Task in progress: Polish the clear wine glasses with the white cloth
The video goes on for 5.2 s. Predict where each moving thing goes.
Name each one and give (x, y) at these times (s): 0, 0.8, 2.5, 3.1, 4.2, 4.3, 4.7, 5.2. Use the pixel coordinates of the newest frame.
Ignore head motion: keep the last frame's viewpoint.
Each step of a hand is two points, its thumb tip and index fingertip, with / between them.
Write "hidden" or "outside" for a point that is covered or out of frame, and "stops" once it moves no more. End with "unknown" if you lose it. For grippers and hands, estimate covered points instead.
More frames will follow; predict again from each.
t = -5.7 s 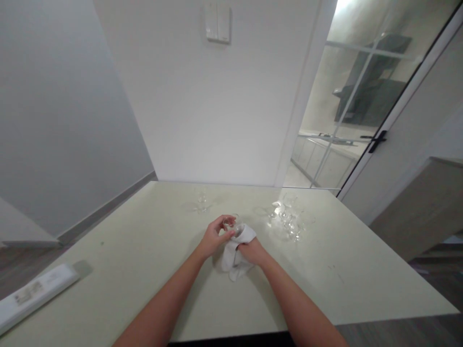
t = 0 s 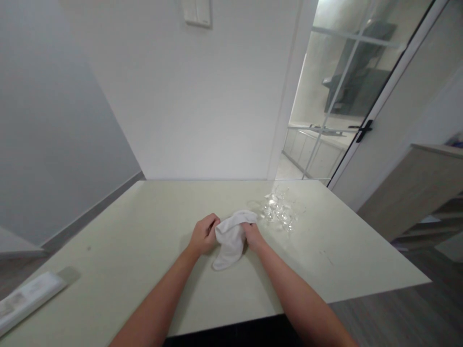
white cloth: (231, 238) (229, 242) (245, 217) (232, 243) (231, 246) (231, 244) (233, 250) (233, 252)
left hand: (219, 223)/(220, 228) (214, 214)/(215, 223) (241, 248)/(248, 236) (212, 217)/(214, 226) stops
right hand: (239, 222)/(237, 218) (228, 234)/(227, 228) (240, 220)/(237, 217) (235, 223)/(234, 221) (230, 232)/(229, 228) (232, 229)/(229, 226) (233, 233)/(229, 232) (230, 236)/(228, 232)

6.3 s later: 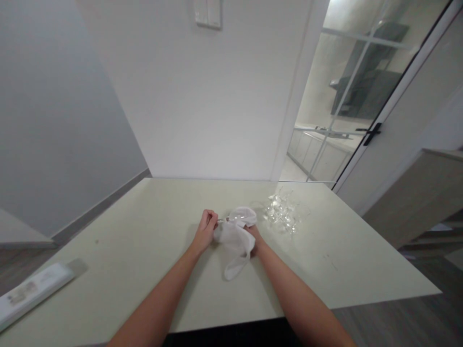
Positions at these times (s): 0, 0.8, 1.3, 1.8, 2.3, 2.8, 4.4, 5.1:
white cloth: (236, 243) (230, 249) (229, 251) (232, 254) (236, 259) (237, 261) (233, 250) (235, 248)
clear wine glass: (233, 220) (229, 226) (228, 226) (231, 227) (230, 227) (232, 228) hidden (210, 209)
left hand: (217, 215)/(216, 219) (228, 230)/(224, 217) (229, 230)/(228, 216) (230, 230)/(231, 216) stops
right hand: (237, 224)/(234, 224) (224, 240)/(220, 227) (224, 242)/(220, 229) (224, 242)/(220, 230) (224, 243)/(219, 230) (226, 245)/(222, 234) (234, 222)/(229, 222) (229, 230)/(229, 231)

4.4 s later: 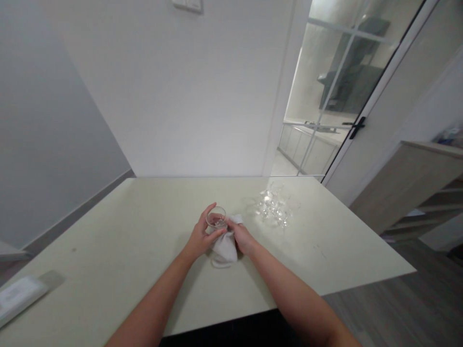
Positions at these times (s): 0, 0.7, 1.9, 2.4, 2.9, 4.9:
white cloth: (225, 248) (227, 246) hidden hidden (232, 244) (232, 239)
clear wine glass: hidden (198, 208) (276, 218) stops
right hand: (225, 220)/(220, 220) (221, 228)/(221, 229) unknown

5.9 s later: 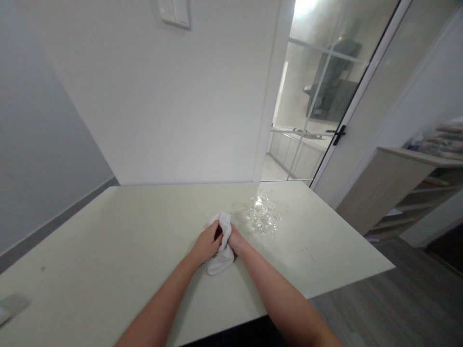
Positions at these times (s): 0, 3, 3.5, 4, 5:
white cloth: (222, 248) hidden (214, 266) (214, 265) (221, 270)
clear wine glass: (255, 213) (255, 217) (204, 212) (160, 217) (161, 222)
clear wine glass: (268, 209) (265, 210) (211, 204) (168, 209) (167, 210)
left hand: (224, 233)/(225, 229) (257, 209)/(260, 205) (199, 199)/(203, 196) (157, 207)/(160, 203) (281, 224)/(285, 214)

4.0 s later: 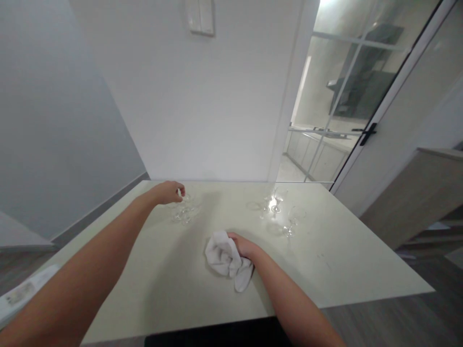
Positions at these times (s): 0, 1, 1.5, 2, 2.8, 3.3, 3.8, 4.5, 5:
white cloth: (227, 258) (234, 265) (237, 268) (233, 265) (227, 259) (227, 259) (228, 259) (227, 258) (234, 252)
clear wine glass: (289, 225) (289, 223) (277, 211) (269, 212) (153, 238) (148, 242) (153, 236) (151, 230) (151, 230)
clear wine glass: (274, 203) (274, 203) (274, 203) (277, 206) (168, 228) (163, 229) (167, 225) stops
left hand: (179, 200)/(182, 197) (295, 226)/(300, 216) (284, 201)/(282, 194) (275, 200)/(276, 197) (151, 227)/(150, 223) (151, 224)/(151, 224) (159, 217)/(154, 215) (164, 212)/(152, 210) (239, 233)/(233, 240)

